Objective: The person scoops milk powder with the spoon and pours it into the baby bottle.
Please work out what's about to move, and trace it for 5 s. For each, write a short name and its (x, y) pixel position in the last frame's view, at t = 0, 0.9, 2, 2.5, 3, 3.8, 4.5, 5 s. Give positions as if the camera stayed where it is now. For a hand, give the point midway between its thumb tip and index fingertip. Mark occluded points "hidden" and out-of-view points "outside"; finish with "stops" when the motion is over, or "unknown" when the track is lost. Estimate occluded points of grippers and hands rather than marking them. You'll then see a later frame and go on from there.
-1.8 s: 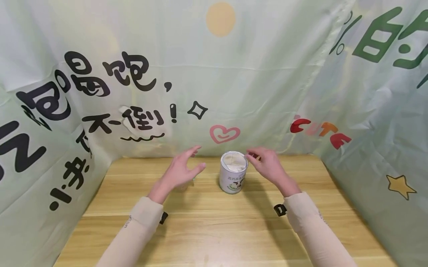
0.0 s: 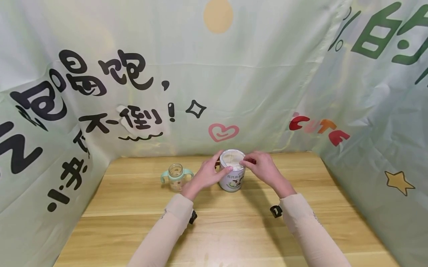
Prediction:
small white plastic measuring spoon: (236, 162) (233, 160) (232, 160) (233, 161) (236, 159) (236, 157) (238, 156) (239, 153)
right hand: (245, 163) (238, 156) (237, 158) (237, 158) (242, 153) (249, 149) (254, 148) (256, 146)

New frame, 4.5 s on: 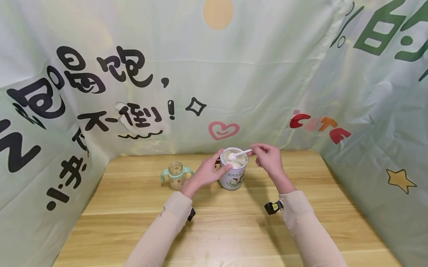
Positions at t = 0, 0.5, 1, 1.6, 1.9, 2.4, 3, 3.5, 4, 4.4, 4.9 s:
small white plastic measuring spoon: (239, 154) (239, 151) (235, 148) (220, 147) (210, 149) (199, 151) (190, 155) (185, 156) (183, 158) stops
left hand: (231, 157) (231, 155) (219, 151) (201, 151) (194, 154) (185, 161) (179, 168) stops
right hand: (255, 146) (256, 144) (252, 142) (235, 141) (225, 142) (213, 143) (204, 146) (199, 149) (195, 151) (194, 153) (193, 154)

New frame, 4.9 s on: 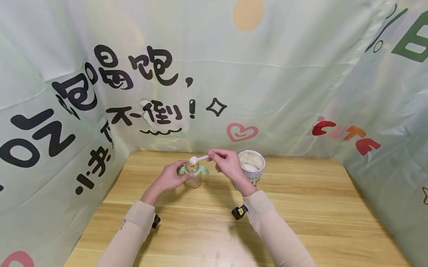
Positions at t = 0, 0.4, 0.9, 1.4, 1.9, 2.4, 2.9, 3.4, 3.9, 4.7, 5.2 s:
small white plastic measuring spoon: (200, 159) (198, 159) (198, 159) (198, 159) (198, 159) (199, 161) (199, 160) (203, 157) (213, 153) (239, 151) (251, 152)
right hand: (211, 153) (210, 155) (210, 157) (211, 158) (212, 159) (212, 158) (212, 156) (218, 153) (229, 148) (257, 147) (270, 149)

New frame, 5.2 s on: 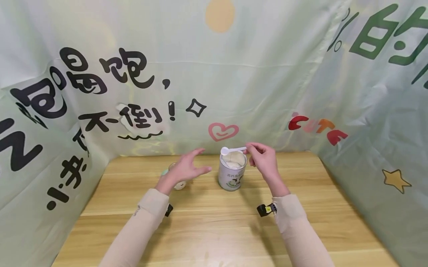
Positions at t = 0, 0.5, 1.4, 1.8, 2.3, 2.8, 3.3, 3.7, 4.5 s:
small white plastic measuring spoon: (233, 150) (239, 152) (240, 156) (238, 157) (235, 158) (233, 162) (232, 163) (232, 163) (236, 160)
left hand: (211, 159) (221, 159) (231, 160) stops
right hand: (250, 145) (256, 147) (255, 152) (249, 155) (243, 157) (240, 161) (238, 162) (239, 161) (244, 156)

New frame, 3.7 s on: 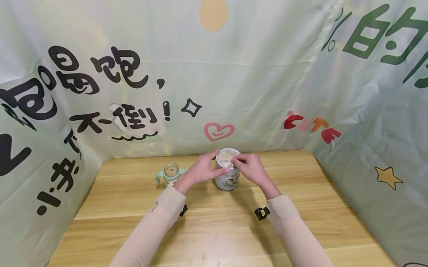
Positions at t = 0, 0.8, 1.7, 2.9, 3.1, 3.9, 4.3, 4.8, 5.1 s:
small white plastic measuring spoon: (229, 162) (232, 159) (232, 157) (235, 157) (235, 156) (235, 150) (229, 148) (216, 146) (209, 148)
right hand: (235, 160) (240, 156) (243, 153) (246, 150) (248, 150) (250, 145) (243, 142) (229, 140) (222, 140)

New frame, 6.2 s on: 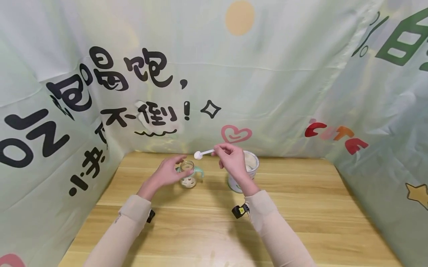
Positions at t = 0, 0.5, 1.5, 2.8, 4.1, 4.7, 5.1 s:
small white plastic measuring spoon: (205, 153) (199, 157) (195, 159) stops
right hand: (217, 147) (210, 152) (205, 156) (204, 160) stops

